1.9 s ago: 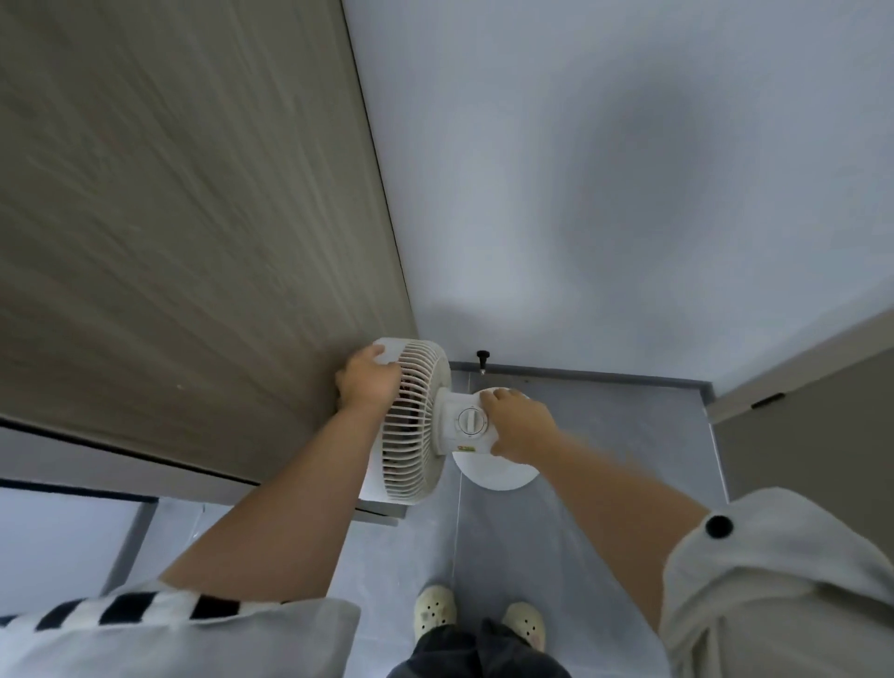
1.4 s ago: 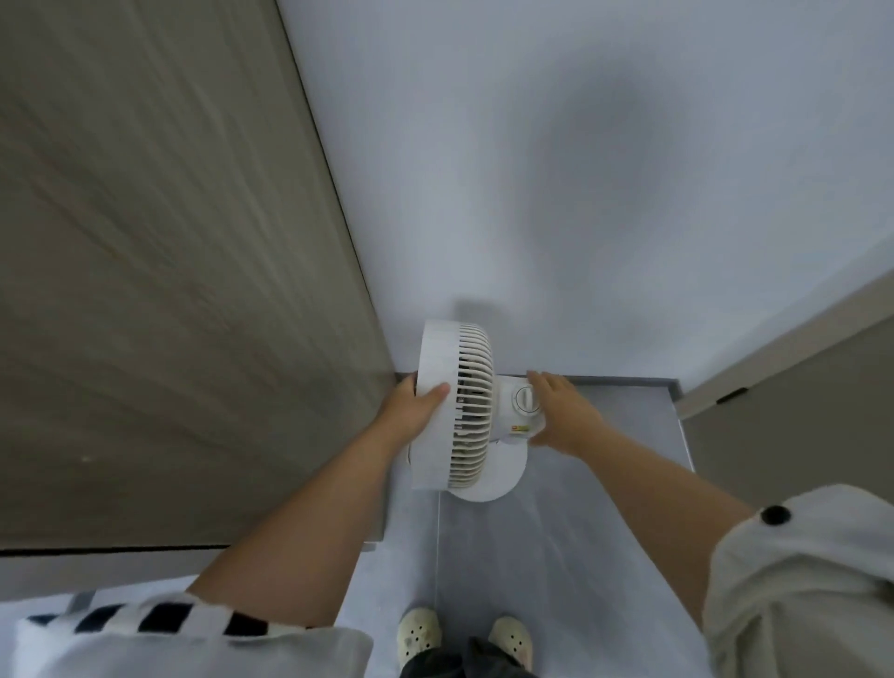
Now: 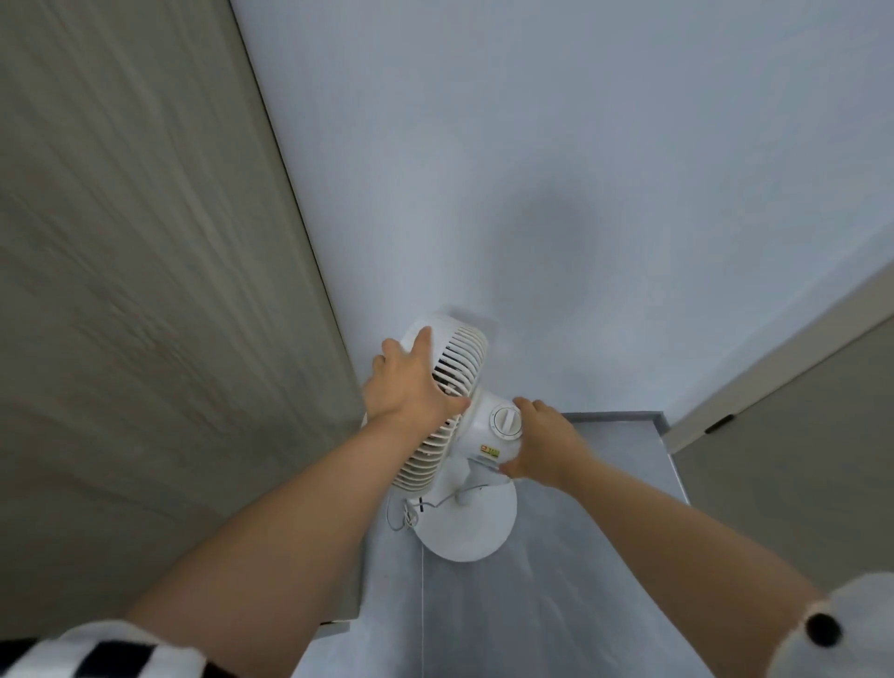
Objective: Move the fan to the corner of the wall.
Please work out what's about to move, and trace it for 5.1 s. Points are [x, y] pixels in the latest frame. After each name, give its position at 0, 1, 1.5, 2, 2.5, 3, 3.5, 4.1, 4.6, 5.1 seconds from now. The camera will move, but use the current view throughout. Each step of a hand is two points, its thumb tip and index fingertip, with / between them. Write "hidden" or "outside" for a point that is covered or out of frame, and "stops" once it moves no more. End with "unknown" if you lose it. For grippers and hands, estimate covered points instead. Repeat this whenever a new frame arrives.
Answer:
white pedestal fan: [471, 433] [463, 400] hidden hidden hidden hidden hidden hidden hidden hidden
white power cord with plug: [411, 514] outside hidden hidden hidden hidden hidden hidden hidden hidden
left hand: [472, 397]/[425, 329] [464, 249]/[343, 62] unknown
right hand: [496, 466]/[512, 402] [540, 438]/[552, 312] unknown

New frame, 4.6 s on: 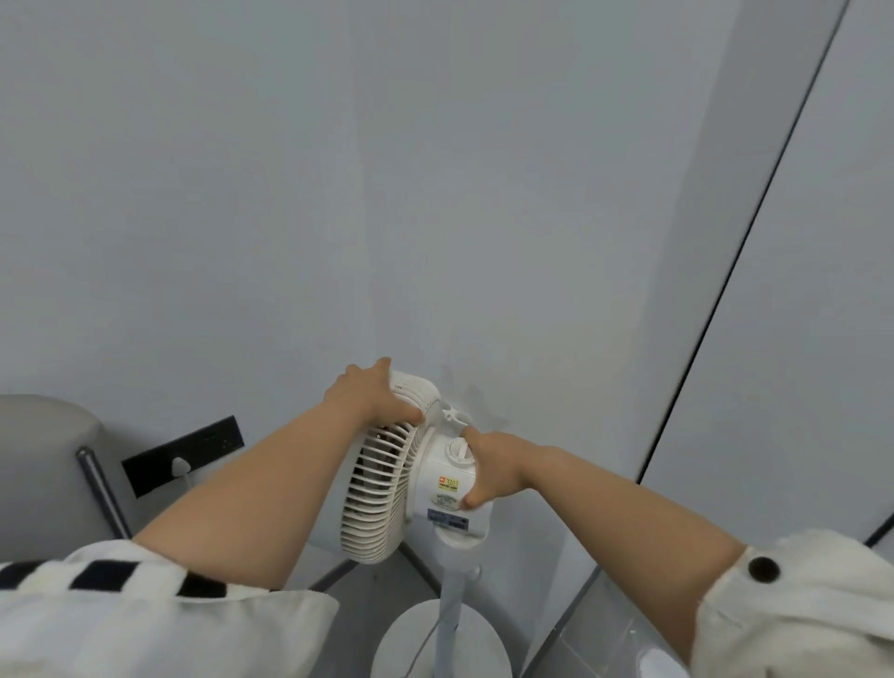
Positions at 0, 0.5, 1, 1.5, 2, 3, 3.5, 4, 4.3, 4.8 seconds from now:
white pedestal fan: [430, 484] [385, 449] [364, 455] [360, 487] [375, 496] [387, 493] [390, 482] [387, 473] [379, 483] [397, 523]
white power cord with plug: [422, 650] [373, 589] [312, 571] [311, 584] [330, 577] [342, 587] [338, 585] [342, 608] [335, 625] [341, 642]
left hand: [421, 419]/[388, 359] [380, 398]/[355, 343] [365, 412]/[363, 366] [363, 447]/[368, 401] [377, 463]/[382, 415] [388, 454]/[387, 424] [400, 463]/[411, 438] [405, 456]/[410, 434] [391, 459]/[399, 450] [397, 508]/[422, 479]
right hand: [459, 506]/[460, 446] [408, 468]/[418, 428] [379, 478]/[399, 445] [370, 513]/[396, 482] [382, 525]/[411, 494] [401, 523]/[426, 490] [422, 512]/[444, 483] [427, 497]/[446, 462] [430, 498]/[444, 464] [414, 547]/[433, 503]

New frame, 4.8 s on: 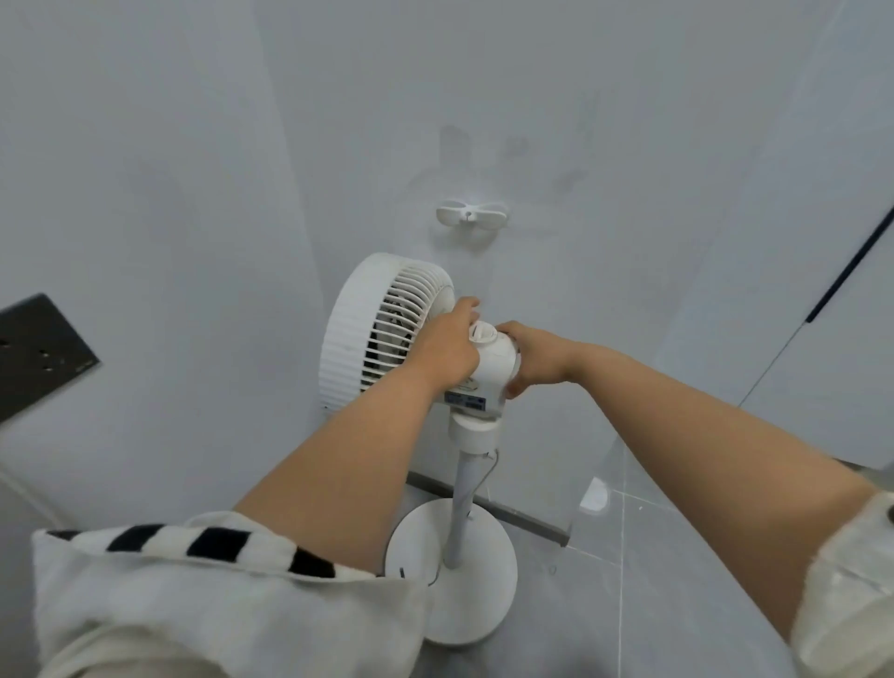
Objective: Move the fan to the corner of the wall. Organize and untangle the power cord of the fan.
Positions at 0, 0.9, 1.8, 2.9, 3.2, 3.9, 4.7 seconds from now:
white pedestal fan: [458, 380] [424, 369] [424, 367] [431, 364] stops
white power cord with plug: [434, 579] [410, 601] [436, 578] [419, 597] [419, 597] [455, 593] [394, 581]
left hand: [459, 351]/[477, 301] [428, 422]/[431, 385] [437, 394]/[431, 376] [425, 421]/[432, 409] [458, 504]/[469, 498] [467, 534]/[471, 544] [391, 512]/[382, 510]
right hand: [502, 398]/[492, 339] [484, 328]/[479, 331] [474, 463]/[464, 476] [437, 430]/[457, 396] [440, 425]/[464, 392] [444, 427]/[467, 395] [448, 429]/[468, 399]

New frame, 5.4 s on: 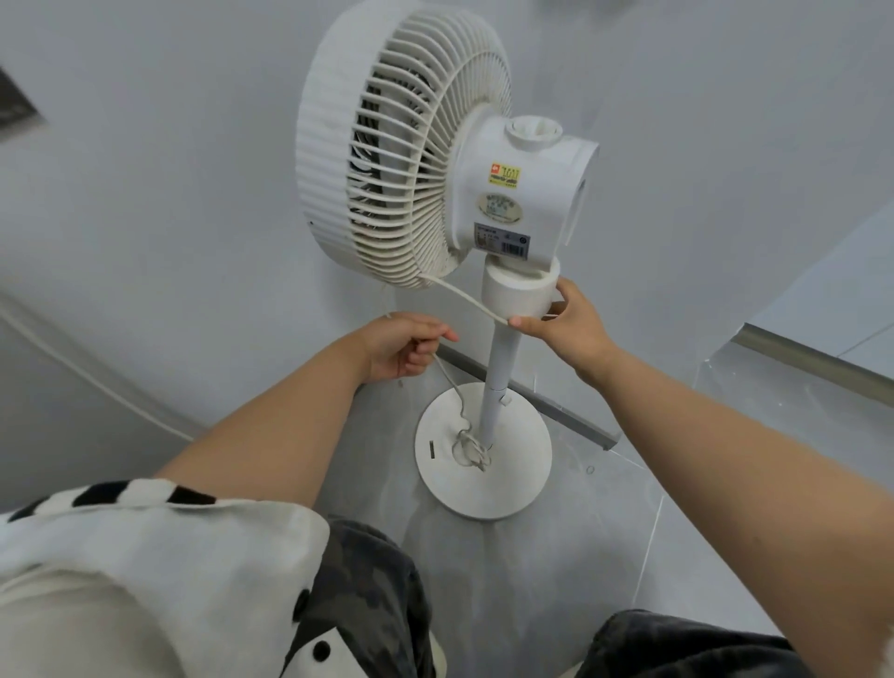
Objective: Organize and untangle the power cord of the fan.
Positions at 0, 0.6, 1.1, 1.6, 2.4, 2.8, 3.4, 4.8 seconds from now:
white pedestal fan: [489, 221] [471, 236] stops
white power cord with plug: [467, 436] [465, 495] [570, 505] [623, 660] outside [796, 667] outside hidden
left hand: [443, 332]/[455, 343] [484, 363]/[505, 377] [551, 321]/[567, 336] [633, 279]/[661, 286] [685, 542]/[710, 494] [681, 504]/[694, 521] [776, 367]/[789, 386] outside
right hand: [509, 318]/[536, 277] [583, 368]/[571, 353] [624, 422]/[587, 403] [642, 430]/[643, 457] outside outside outside outside

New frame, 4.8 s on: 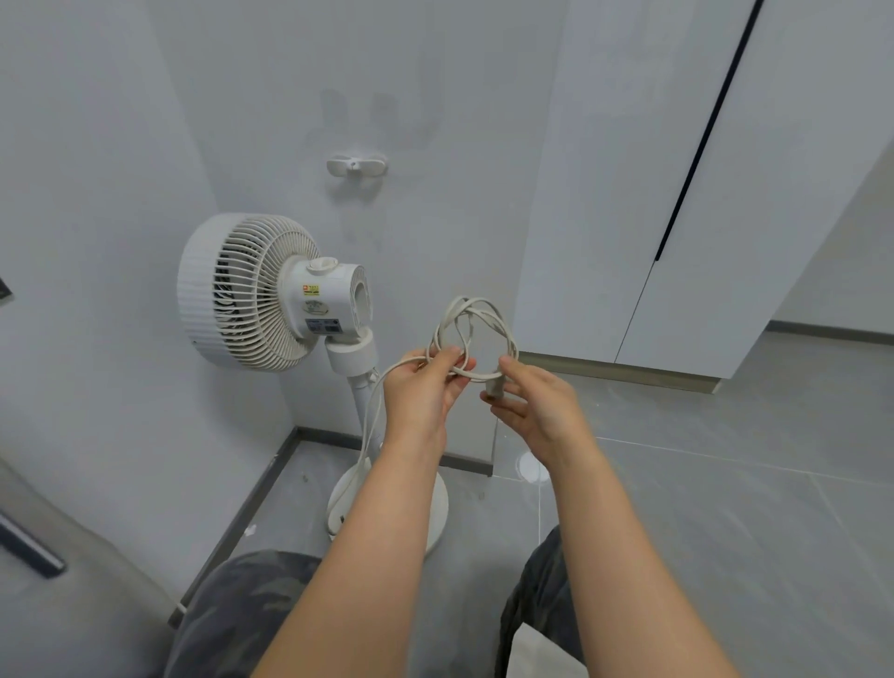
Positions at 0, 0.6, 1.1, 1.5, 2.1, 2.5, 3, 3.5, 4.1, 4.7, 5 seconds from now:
white power cord with plug: [472, 338] [485, 336] [486, 336] [468, 340] [470, 358] [464, 361] [469, 371] [467, 379] [459, 358] [455, 345] [460, 347]
left hand: [457, 347]/[459, 350] [466, 344]/[467, 365] [465, 356]/[478, 365] [446, 355]/[456, 366] [437, 358]/[446, 376] [428, 358]/[436, 374] [438, 372]/[446, 375] [435, 354]/[447, 368] [428, 334]/[435, 328] [416, 324]/[422, 314] [428, 327]/[435, 313]
right hand: [496, 359]/[492, 373] [510, 358]/[498, 362] [519, 349]/[526, 327] [501, 356]/[483, 343] [513, 376]/[497, 377] [516, 379]/[493, 370] [529, 355]/[513, 361] [560, 338]/[561, 327] [518, 331]/[523, 325] [543, 330]/[553, 305] [512, 331]/[511, 337]

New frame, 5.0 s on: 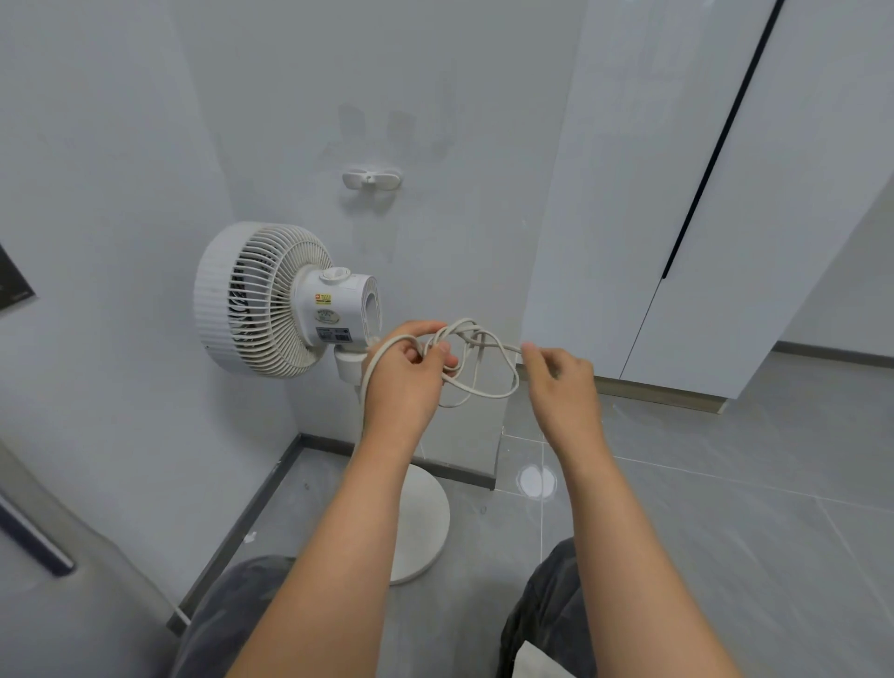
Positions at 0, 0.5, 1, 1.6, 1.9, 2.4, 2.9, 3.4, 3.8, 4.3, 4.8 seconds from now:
white power cord with plug: [471, 359] [482, 365] [472, 358] [475, 373] [467, 370] [464, 367] [469, 383] [461, 389] [467, 397] [462, 399] [462, 408]
left hand: [440, 339]/[447, 326] [456, 349]/[467, 340] [444, 342]/[453, 337] [444, 355]/[458, 351] [441, 344]/[451, 345] [435, 341]/[445, 341] [439, 365]/[461, 364] [438, 361]/[447, 361] [445, 366]/[458, 372] [437, 362]/[454, 367] [444, 370]/[453, 380]
right hand: [522, 345]/[521, 351] [519, 380]/[526, 355] [511, 351]/[505, 365] [495, 395]/[484, 356] [495, 387]/[492, 363] [490, 393]/[487, 378] [514, 343]/[503, 364] [570, 329]/[544, 335] [587, 327]/[558, 341] [505, 374]/[491, 354] [514, 391]/[483, 371]

